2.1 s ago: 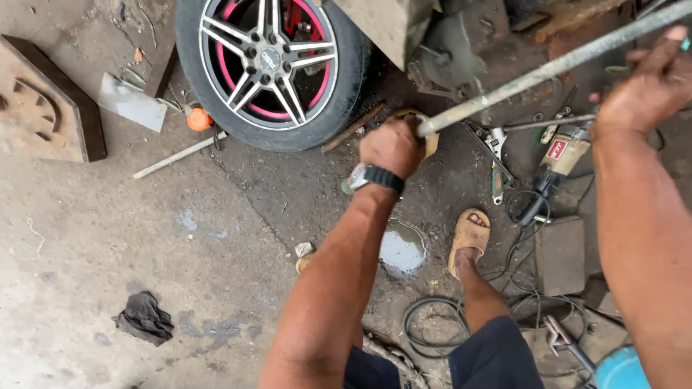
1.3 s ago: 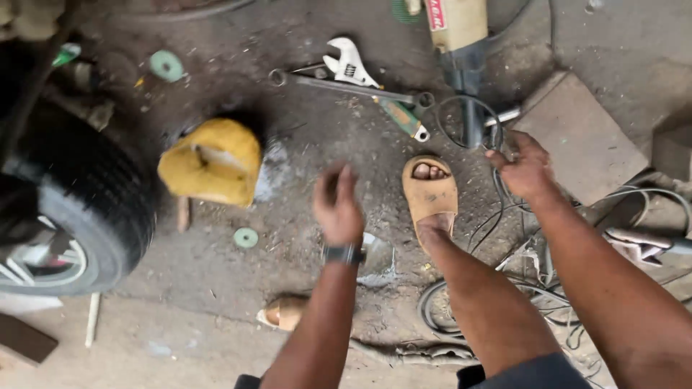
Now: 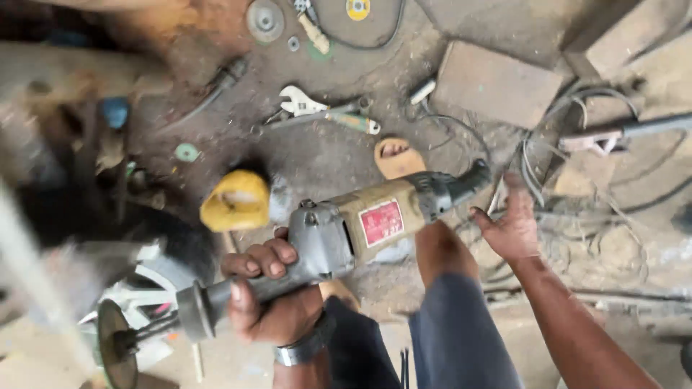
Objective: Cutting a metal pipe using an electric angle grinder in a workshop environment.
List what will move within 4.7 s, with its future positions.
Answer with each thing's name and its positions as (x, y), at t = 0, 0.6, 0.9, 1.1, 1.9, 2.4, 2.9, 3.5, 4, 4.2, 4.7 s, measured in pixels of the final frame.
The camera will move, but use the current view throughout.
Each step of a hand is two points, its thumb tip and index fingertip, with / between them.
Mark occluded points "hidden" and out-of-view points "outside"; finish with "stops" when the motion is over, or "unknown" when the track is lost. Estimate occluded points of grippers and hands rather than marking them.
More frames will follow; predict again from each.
electric grinder with green disc: (351, 232) outside outside outside outside outside outside stops
left hand: (241, 289)/(256, 278) outside outside outside outside outside outside outside outside stops
right hand: (473, 211)/(509, 175) outside outside outside outside outside outside outside stops

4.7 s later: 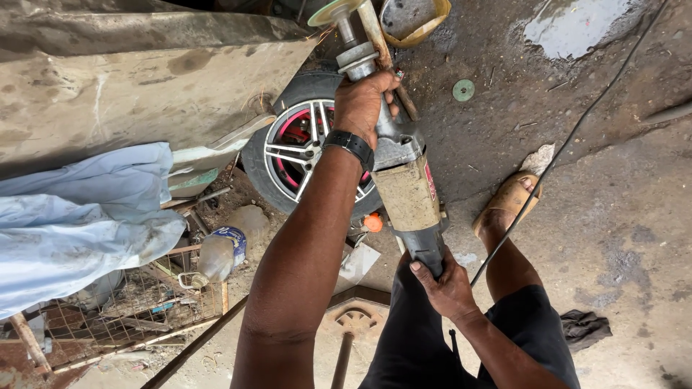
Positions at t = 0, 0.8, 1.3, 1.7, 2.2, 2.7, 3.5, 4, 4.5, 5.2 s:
electric grinder with green disc: (403, 186) (402, 186) (402, 186) (402, 186) (404, 183) (405, 180) (417, 199) (451, 179) (452, 172) (453, 173)
left hand: (397, 78)/(398, 81) (397, 79)/(397, 78) (400, 80)/(398, 78) (400, 78)/(399, 74) (403, 78)/(398, 77) (401, 77)/(401, 81) (408, 90)/(392, 85) (420, 78)/(404, 45) (431, 49)/(386, 50) (442, 48)/(377, 42)
right hand: (414, 264)/(427, 244) (411, 263)/(424, 242) (408, 263)/(421, 243) (409, 261)/(422, 241) (410, 258)/(426, 237) (414, 256)/(432, 236) (437, 271)/(442, 257) (464, 257)/(467, 279) (466, 252)/(474, 271) (468, 248)/(468, 256)

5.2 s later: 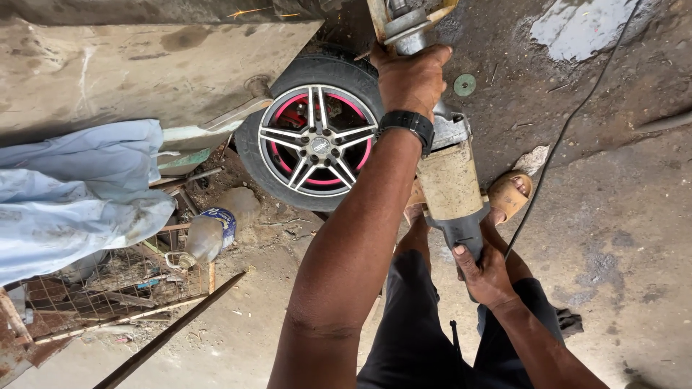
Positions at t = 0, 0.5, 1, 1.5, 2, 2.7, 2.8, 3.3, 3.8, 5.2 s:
right hand: (456, 248)/(455, 255) (460, 247)/(466, 222) (463, 247)/(465, 226) (462, 247)/(466, 225) (464, 247)/(468, 237) (465, 247)/(469, 241) (465, 246)/(469, 242) (465, 246)/(469, 246) (463, 246)/(468, 238) (461, 245)/(467, 215)

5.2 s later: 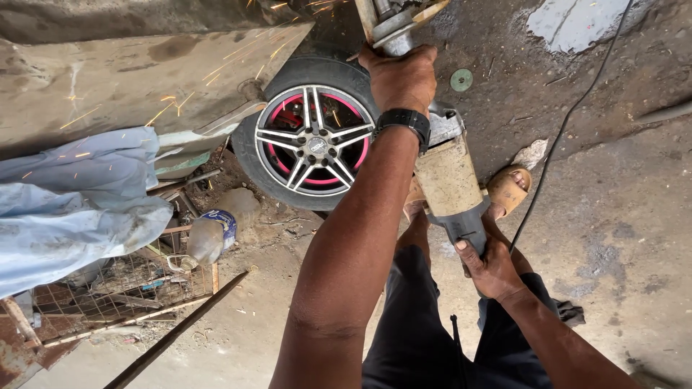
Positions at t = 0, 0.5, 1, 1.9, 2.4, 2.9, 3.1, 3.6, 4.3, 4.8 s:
electric grinder with green disc: (446, 168) (411, 196) (363, 270) (432, 192) (422, 170) (421, 162) (421, 160) (419, 162) (433, 157) (421, 179)
left hand: (428, 49)/(370, 37) (344, 124)/(343, 135) (310, 261)/(281, 247) (401, 93)/(396, 99) (407, 68)/(405, 70) (410, 63)/(410, 61) (410, 65)/(405, 61) (409, 64)/(402, 60) (423, 62)/(416, 55) (376, 115)/(365, 108)
right hand: (458, 243)/(464, 212) (475, 170)/(482, 154) (358, 24)/(367, 35) (453, 246)/(467, 232) (433, 226)/(440, 211) (428, 217)/(438, 201) (427, 217)/(435, 202) (424, 216)/(430, 202) (439, 216)/(445, 202) (436, 232)/(453, 209)

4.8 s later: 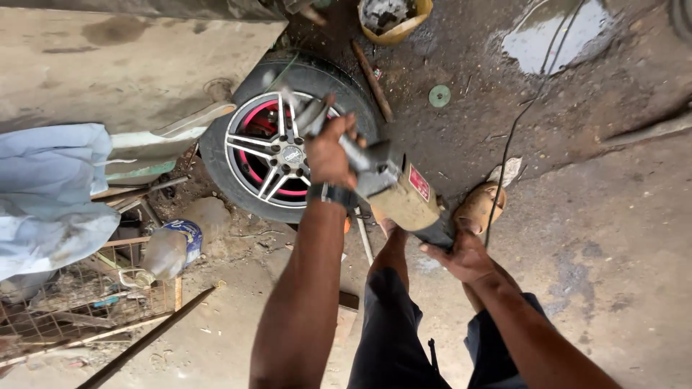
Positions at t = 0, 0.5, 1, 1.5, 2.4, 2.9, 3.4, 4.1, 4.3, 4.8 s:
electric grinder with green disc: (398, 189) (440, 294) (511, 296) (464, 239) (444, 269) (412, 373) (348, 368) (354, 341) (351, 343) (335, 353)
cut yellow plastic container: (394, 17) (394, 17) (394, 17) (394, 17) (414, 45) (386, 153) (263, 268) (248, 258) stops
left hand: (351, 118)/(340, 111) (341, 278)/(340, 277) (448, 337)/(445, 326) (446, 296)/(439, 286) (441, 299)/(433, 292) (420, 368)/(424, 368) (369, 367)/(370, 361) (377, 353)/(376, 346) (372, 350)/(373, 344) (357, 359)/(358, 353)
right hand: (412, 245)/(430, 222) (527, 295)/(512, 241) (545, 128)/(560, 135) outside/(434, 12) (473, 34)/(457, 40) (453, 133)/(449, 138) (295, 247)/(294, 245) (255, 236)/(253, 241) (253, 238)/(251, 238) (334, 283)/(344, 274)

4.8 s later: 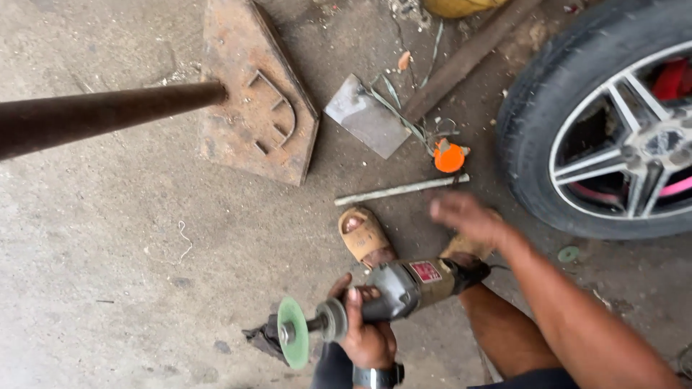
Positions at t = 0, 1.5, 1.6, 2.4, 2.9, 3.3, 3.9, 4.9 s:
electric grinder with green disc: (409, 287) (435, 251) (434, 254) (453, 265) stops
orange tape measure: (449, 158) (449, 158) (449, 158) (449, 158) (452, 161) (438, 154) (419, 169) (419, 169)
short metal pipe: (401, 190) (401, 190) (401, 190) (401, 190) (401, 190) (401, 190) (400, 188) (424, 230)
left hand: (354, 293)/(346, 279) (378, 218)/(380, 222) (379, 221)/(379, 227) (452, 202)/(434, 182) (445, 172)/(450, 139) (438, 155)/(417, 127) (401, 184)/(401, 179) (426, 238)/(438, 222)
right hand: (436, 206)/(432, 209) (535, 198)/(548, 172) (534, 197)/(549, 172) (534, 198)/(549, 172) (535, 197)/(551, 173) (535, 198)/(550, 173) (535, 194)/(551, 170) (520, 263)/(510, 242)

